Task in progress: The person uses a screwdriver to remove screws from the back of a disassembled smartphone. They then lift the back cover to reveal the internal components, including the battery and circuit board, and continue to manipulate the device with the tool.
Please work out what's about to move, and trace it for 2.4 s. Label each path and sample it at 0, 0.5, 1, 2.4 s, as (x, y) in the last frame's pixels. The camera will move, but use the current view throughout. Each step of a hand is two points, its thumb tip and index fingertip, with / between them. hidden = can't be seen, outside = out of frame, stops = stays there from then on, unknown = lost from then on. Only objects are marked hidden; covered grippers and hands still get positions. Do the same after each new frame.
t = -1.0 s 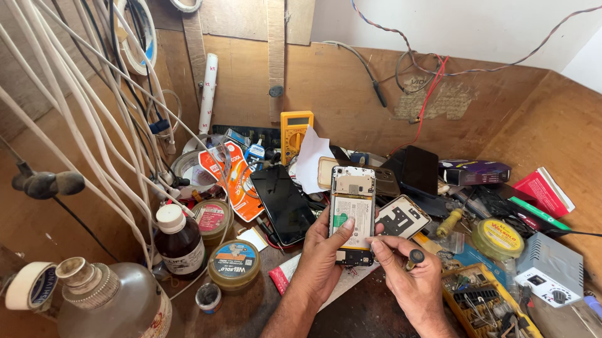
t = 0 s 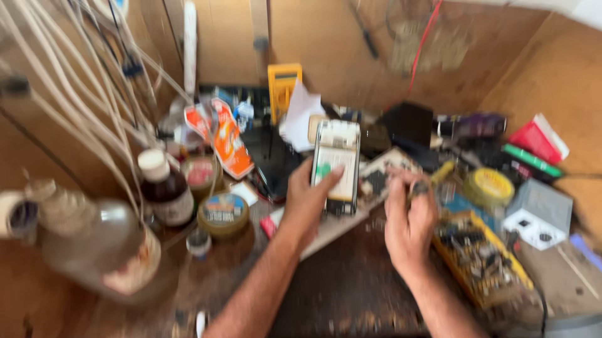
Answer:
opened smartphone with exposed battery: (336, 166) (329, 205) (329, 207) (318, 205)
small screwdriver: (417, 190) (386, 172) (381, 188) (383, 190)
left hand: (341, 168)/(341, 158) (332, 205)/(314, 186) (344, 224)/(309, 194) (336, 224)/(299, 186)
right hand: (397, 181)/(392, 179) (386, 182)/(387, 172) (376, 193)/(376, 177) (379, 190)/(389, 179)

